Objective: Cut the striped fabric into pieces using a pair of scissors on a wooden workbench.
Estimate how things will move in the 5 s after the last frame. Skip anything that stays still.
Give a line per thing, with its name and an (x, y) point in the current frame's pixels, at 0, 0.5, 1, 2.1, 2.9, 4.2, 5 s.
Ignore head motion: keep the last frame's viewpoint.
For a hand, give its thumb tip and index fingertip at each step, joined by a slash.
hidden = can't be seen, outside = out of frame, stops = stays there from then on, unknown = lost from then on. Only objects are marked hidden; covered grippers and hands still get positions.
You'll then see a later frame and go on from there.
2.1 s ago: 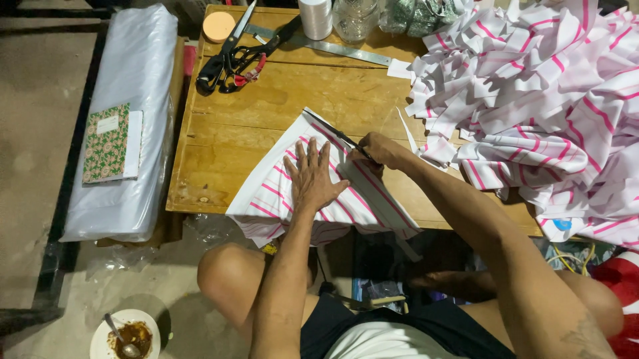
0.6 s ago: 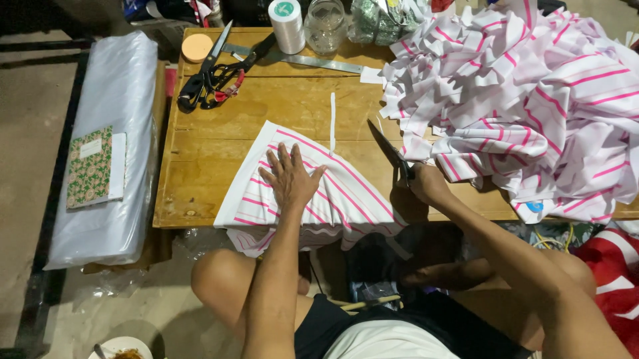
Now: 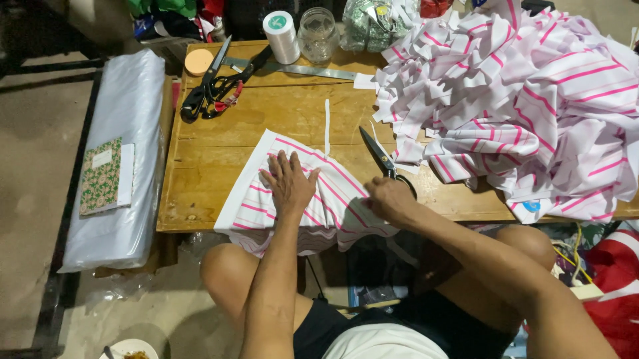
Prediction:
pink-striped white fabric piece: (298, 193) (291, 194) (288, 191) (289, 193) (295, 194) (291, 185) (284, 191)
short thin white fabric strip: (326, 127) (326, 127) (369, 121) hidden hidden hidden hidden
left hand: (318, 172)/(294, 154) (317, 153)/(319, 154) (376, 146)/(378, 151) (400, 153)/(406, 146) (291, 198)/(270, 181) (287, 137)/(279, 118) (306, 161)/(282, 140)
right hand: (370, 204)/(371, 194) (350, 237)/(337, 198) (350, 217)/(340, 200) (352, 219)/(352, 211) (346, 232)/(338, 193) (354, 254)/(355, 210) (354, 227)/(358, 196)

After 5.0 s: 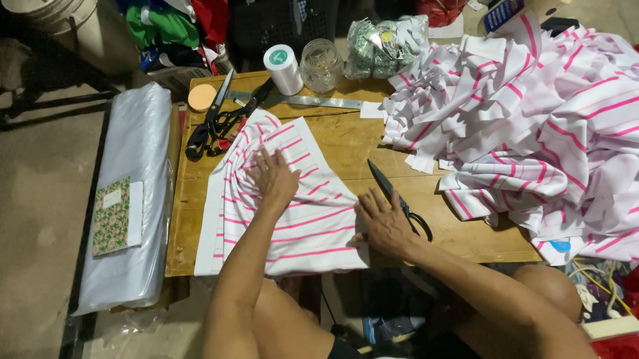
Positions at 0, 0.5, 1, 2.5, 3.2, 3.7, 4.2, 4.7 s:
pink-striped white fabric piece: (280, 204) (279, 205) (282, 195) (261, 198) stops
black tailor's scissors: (395, 197) (395, 197) (395, 197) (394, 201) (397, 249) (388, 243) (382, 238) (379, 237)
left hand: (301, 172)/(277, 151) (287, 172)/(280, 153) (289, 166)/(269, 145) (353, 206)/(328, 180) (357, 210)/(325, 183) (356, 210)/(326, 183) (359, 214)/(328, 183) (360, 216)/(329, 184)
right hand: (352, 239)/(355, 207) (350, 249)/(350, 219) (349, 256)/(345, 223) (400, 218)/(408, 212) (407, 252)/(424, 260) (399, 247)/(420, 254) (391, 251)/(412, 255) (389, 247)/(406, 252)

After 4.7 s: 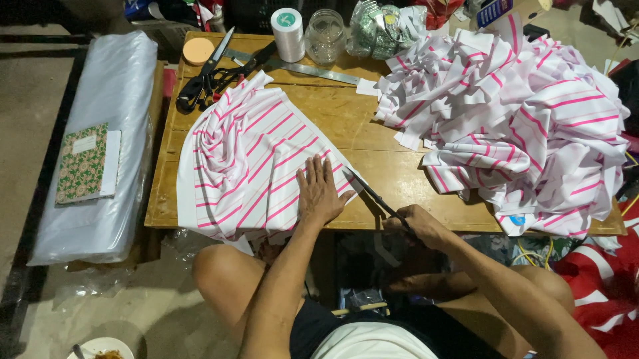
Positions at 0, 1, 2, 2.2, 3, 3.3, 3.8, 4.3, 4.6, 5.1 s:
black tailor's scissors: (384, 204) (367, 192) (357, 182) (359, 185) (346, 171) (344, 171) (335, 159) (328, 149) (327, 148) (324, 144)
left hand: (356, 193)/(327, 161) (357, 196)/(328, 162) (352, 197)/(332, 168) (353, 197)/(333, 168) (335, 206)/(334, 175) (333, 204)/(334, 176) (333, 207)/(331, 188) (337, 203)/(329, 195) (338, 202)/(330, 192) (334, 188)/(326, 174)
right hand: (380, 224)/(394, 230) (360, 205)/(373, 214) (361, 200)/(365, 207) (355, 200)/(366, 209) (340, 182)/(356, 193) (340, 184)/(353, 192) (330, 174)/(342, 182) (326, 161)/(334, 170) (323, 160)/(333, 170) (318, 154)/(322, 160)

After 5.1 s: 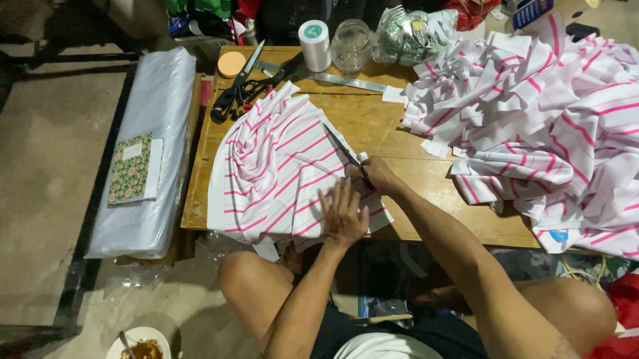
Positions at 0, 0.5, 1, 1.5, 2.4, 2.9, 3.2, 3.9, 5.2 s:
pink-striped white fabric piece: (290, 174) (301, 179) (300, 191) (296, 191) (291, 188) stops
black tailor's scissors: (356, 163) (396, 207) (410, 237) (398, 227) (388, 214) (386, 212) (388, 215) (381, 212) (369, 188)
left hand: (366, 207)/(358, 193) (351, 195)/(345, 182) (364, 221)/(333, 188) (364, 223)/(333, 191) (364, 226)/(334, 191) (365, 226)/(335, 193) stops
right hand: (350, 172)/(354, 177) (393, 224)/(405, 232) (401, 251)/(418, 260) (395, 245)/(402, 253) (382, 232)/(397, 239) (378, 226)/(394, 236) (383, 231)/(398, 239) (374, 224)/(388, 233) (362, 200)/(377, 209)

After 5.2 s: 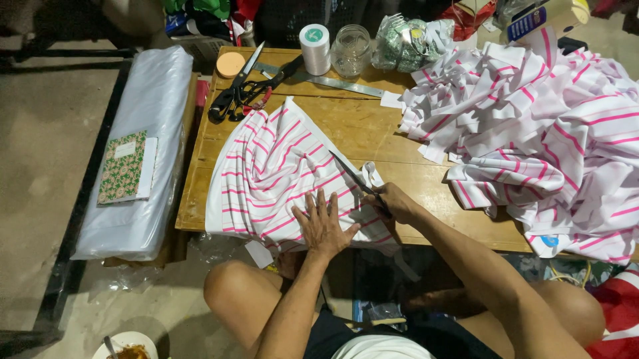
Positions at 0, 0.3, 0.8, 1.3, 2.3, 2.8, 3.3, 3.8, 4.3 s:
black tailor's scissors: (364, 186) (358, 180) (356, 177) (368, 192) (375, 194) (368, 186) (363, 181) (358, 174) (352, 166)
left hand: (358, 228)/(334, 195) (360, 227)/(334, 195) (362, 225)/(335, 197) (345, 200)/(339, 180) (341, 184)/(319, 154) (341, 183)/(326, 156) stops
right hand: (358, 198)/(372, 207) (353, 191)/(367, 199) (349, 185)/(359, 192) (366, 205)/(376, 214) (370, 209)/(382, 216) (365, 198)/(378, 206) (353, 189)/(368, 198) (355, 186)/(364, 194) (351, 179)/(360, 188)

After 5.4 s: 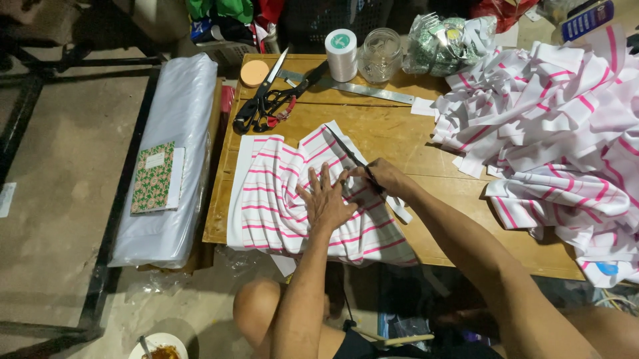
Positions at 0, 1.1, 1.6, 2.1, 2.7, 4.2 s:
pink-striped white fabric piece: (315, 199) (315, 204) (318, 204) (316, 210) (302, 215) (300, 222)
black tailor's scissors: (359, 164) (355, 160) (365, 157) (426, 184) (422, 181) (423, 197)
curled white fabric strip: (400, 202) (400, 202) (400, 202) (400, 202) (400, 202) (381, 207)
long white fabric strip: (357, 157) (357, 157) (357, 157) (357, 157) (357, 157) (459, 172)
left hand: (355, 206)/(346, 173) (358, 205)/(343, 178) (358, 206)/(342, 180) (356, 195)/(338, 176) (372, 235)/(341, 185) (366, 205)/(371, 202)
right hand: (361, 188)/(369, 186) (349, 169)/(358, 176) (355, 165)/(369, 172) (434, 213)/(436, 199) (439, 206)/(441, 208) (463, 173)/(478, 152)

